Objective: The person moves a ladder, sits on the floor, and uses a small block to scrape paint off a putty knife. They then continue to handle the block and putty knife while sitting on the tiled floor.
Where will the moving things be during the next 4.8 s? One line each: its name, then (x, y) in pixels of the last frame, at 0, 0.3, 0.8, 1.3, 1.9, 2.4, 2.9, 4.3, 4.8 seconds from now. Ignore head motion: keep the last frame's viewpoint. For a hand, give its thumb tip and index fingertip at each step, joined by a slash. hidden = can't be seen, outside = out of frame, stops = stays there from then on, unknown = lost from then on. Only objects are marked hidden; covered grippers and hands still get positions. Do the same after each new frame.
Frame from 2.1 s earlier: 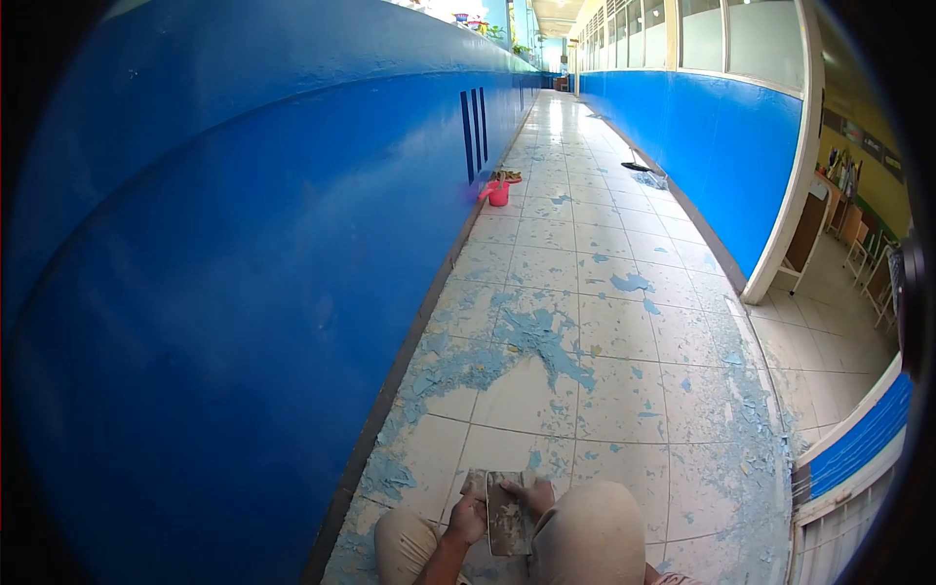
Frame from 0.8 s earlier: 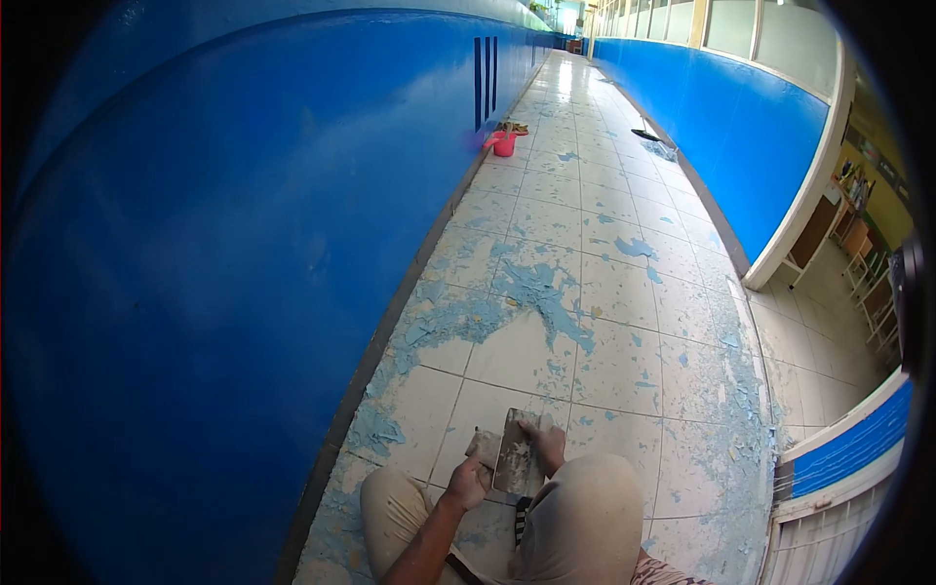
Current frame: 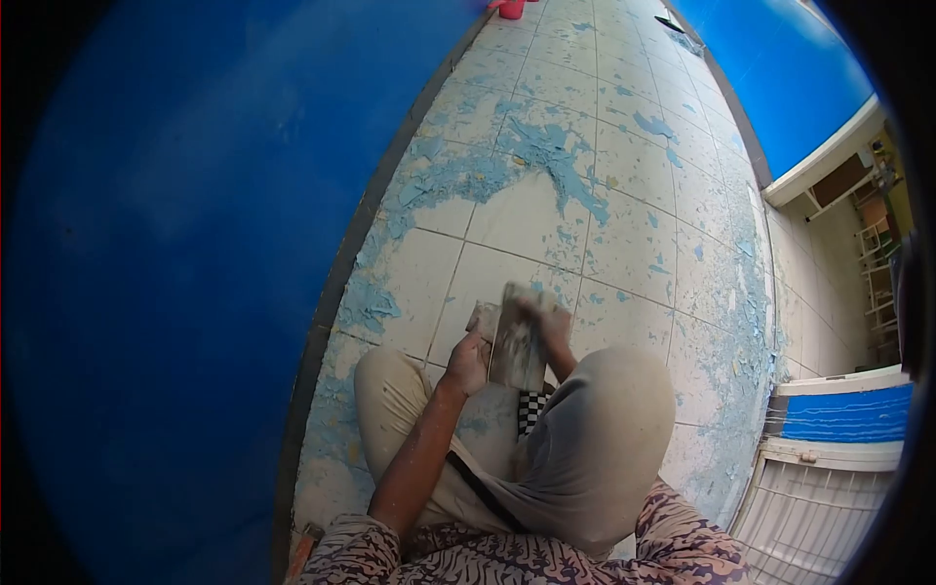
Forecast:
wide metal putty knife: (522, 338) (515, 339) (519, 343) (544, 322) (545, 325) (547, 316) (541, 320) (528, 337) (522, 356)
left hand: (478, 321)/(499, 313) (475, 319)/(497, 311) (480, 326)/(502, 319) (484, 331)/(504, 323) (481, 328)/(503, 322) (480, 325)/(502, 317) (475, 324)/(498, 315) (462, 313)/(485, 303) (458, 313)/(480, 302)
right hand: (525, 300)/(527, 306) (516, 304)/(523, 307) (527, 298)/(534, 301) (543, 288)/(546, 298) (551, 288)/(552, 295) (561, 282)/(563, 288) (545, 285)/(549, 291) (513, 304)/(526, 304) (511, 314)/(518, 313)

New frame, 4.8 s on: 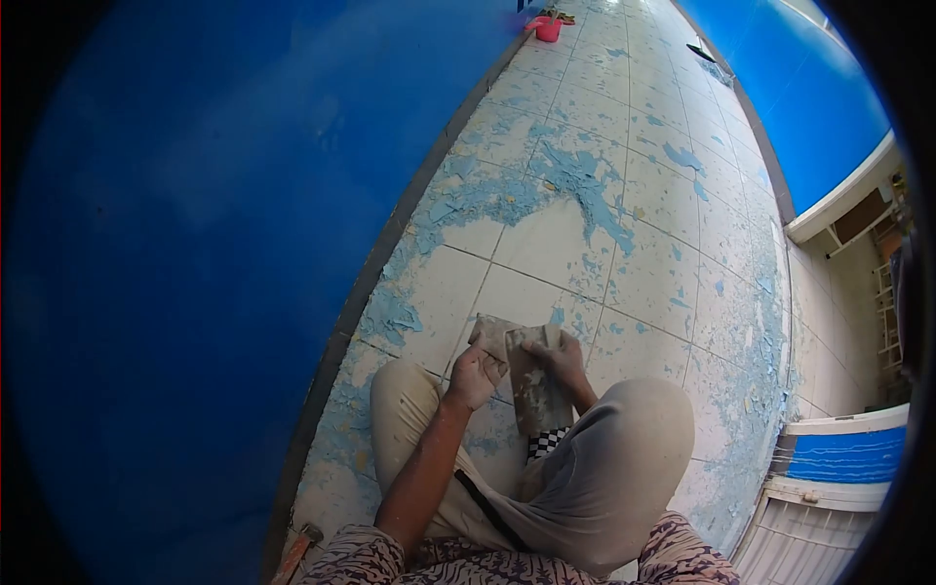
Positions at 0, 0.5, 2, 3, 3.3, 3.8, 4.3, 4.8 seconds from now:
left hand: (480, 333)/(502, 324) (483, 337)/(506, 329) (490, 340)/(512, 333) stops

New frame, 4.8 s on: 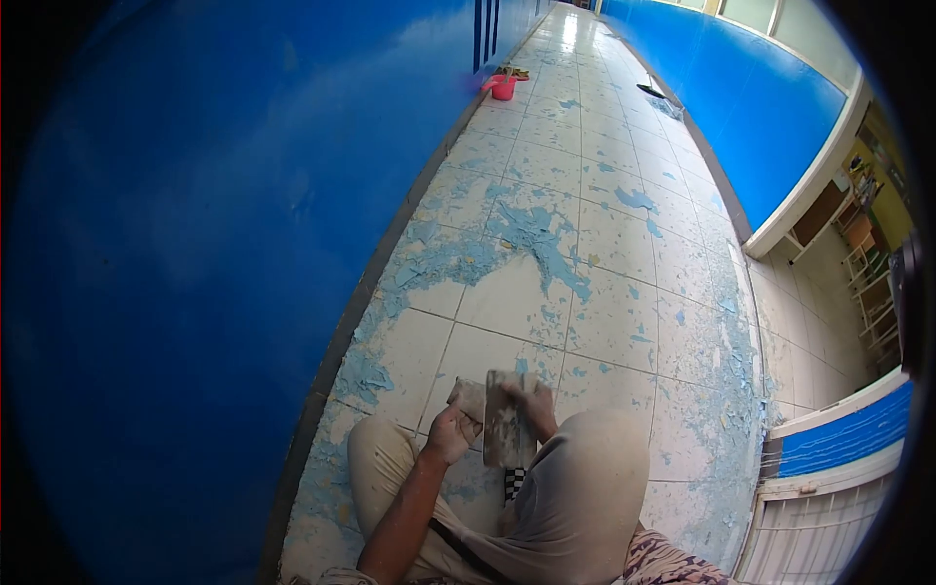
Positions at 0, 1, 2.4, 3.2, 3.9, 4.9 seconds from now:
wide metal putty knife: (510, 420) (507, 426) (509, 418) (526, 399) (549, 387) (518, 387)
small gray block: (468, 398) (461, 392) (466, 392) (480, 399) (488, 399) (473, 396)
right hand: (504, 387)/(505, 387) (498, 387)/(502, 389) (510, 378)/(513, 381) (527, 367)/(527, 375) (568, 354)/(567, 355) (517, 382)/(527, 371)

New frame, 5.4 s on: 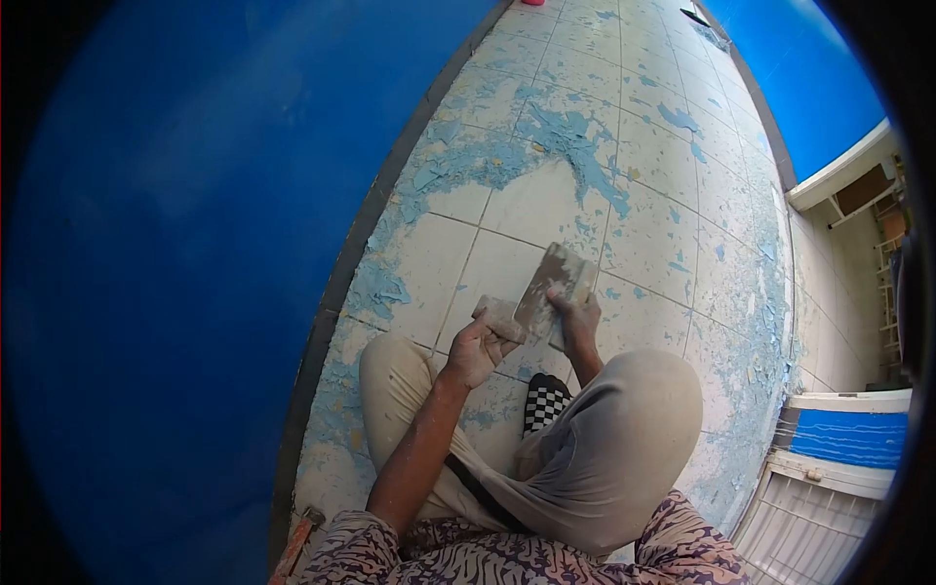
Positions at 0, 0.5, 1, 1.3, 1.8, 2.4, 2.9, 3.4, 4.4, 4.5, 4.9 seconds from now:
wide metal putty knife: (554, 297) (549, 296) (535, 309) (531, 312) (548, 300) (536, 309) (542, 301) (524, 326) (534, 314) (530, 336) (544, 326)
small gray block: (500, 317) (494, 317) (486, 315) (486, 315) (496, 321) (490, 320) (492, 311) (470, 307) (480, 306) (468, 308) (472, 299)
left hand: (485, 310)/(506, 305) (483, 309)/(503, 300) (478, 307)/(507, 302) (484, 309)/(509, 304) (482, 313)/(505, 305) (482, 310)/(505, 303) (474, 307)/(494, 297) (463, 301)/(487, 289) (458, 302)/(479, 292) (458, 302)/(478, 289) (451, 296)/(477, 284)
right hand: (549, 294)/(558, 286) (544, 295)/(555, 286) (537, 301)/(549, 292) (533, 306)/(546, 293) (537, 302)/(548, 290) (531, 307)/(541, 293) (533, 307)/(542, 293) (522, 326)/(526, 302) (529, 323)/(529, 307) (528, 332)/(527, 316) (546, 331)/(544, 313)

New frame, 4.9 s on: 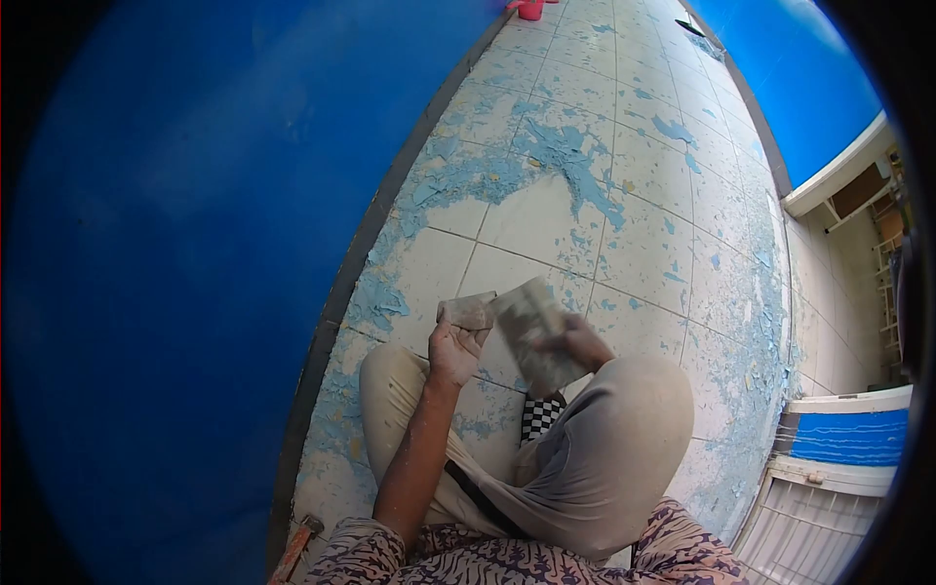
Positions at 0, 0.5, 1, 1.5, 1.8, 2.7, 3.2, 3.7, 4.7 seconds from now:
wide metal putty knife: (538, 336) (503, 332) (506, 337) (500, 350) (527, 305) (541, 315) (497, 357) (489, 362) (499, 339)
small gray block: (468, 310) (465, 318) (470, 312) (476, 309) (497, 314) (504, 327) (490, 304) stops
left hand: (448, 307)/(473, 296) (462, 311)/(488, 305) (454, 308)/(487, 305) (460, 311)/(500, 312) (481, 314)/(508, 305) (488, 317)/(506, 313) (469, 308)/(507, 306) (466, 314)/(506, 308) (467, 317)/(504, 311)
right hand: (540, 341)/(538, 323) (517, 339)/(508, 317) (512, 353)/(501, 334) (511, 354)/(505, 330) (540, 318)/(536, 295) (527, 329)/(531, 309) (507, 368)/(497, 336) (501, 357)/(494, 333) (508, 345)/(500, 325)

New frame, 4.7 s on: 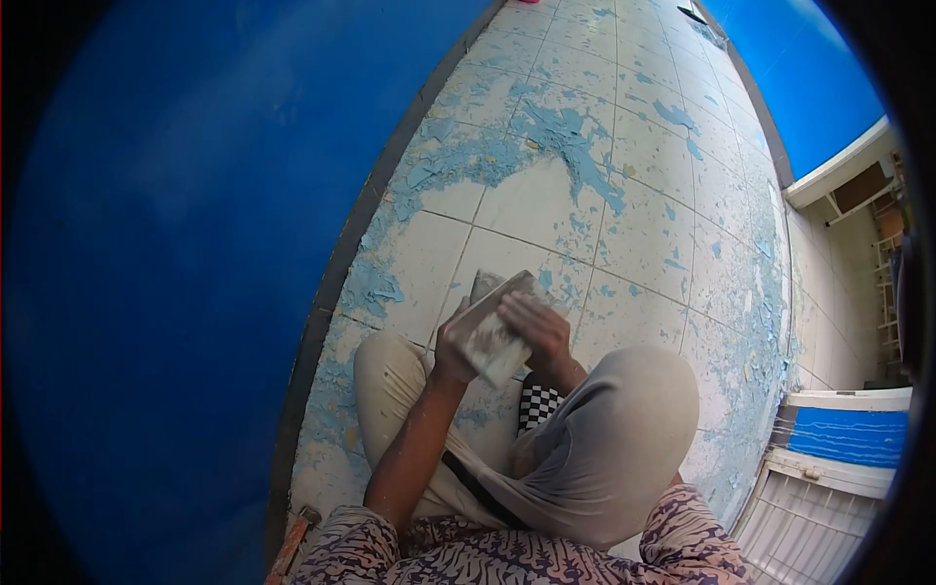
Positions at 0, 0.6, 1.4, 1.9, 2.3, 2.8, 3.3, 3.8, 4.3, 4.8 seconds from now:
wide metal putty knife: (497, 328) (498, 327) (487, 358) (487, 347) (492, 351) (499, 334) (522, 306) (519, 323) stops
left hand: (464, 305)/(502, 298) (464, 301)/(504, 295) (460, 296)/(499, 290) (459, 301)/(495, 291) (458, 298)/(497, 291) (454, 299)/(492, 290) (452, 294)/(482, 279) stops
right hand: (506, 334)/(498, 313) (504, 337)/(499, 316) (501, 355)/(490, 338) (502, 346)/(494, 325) (502, 354)/(490, 338) (513, 333)/(509, 312) (528, 323)/(522, 297) (534, 335)/(520, 305) (530, 339)/(517, 308) (528, 333)/(516, 300)

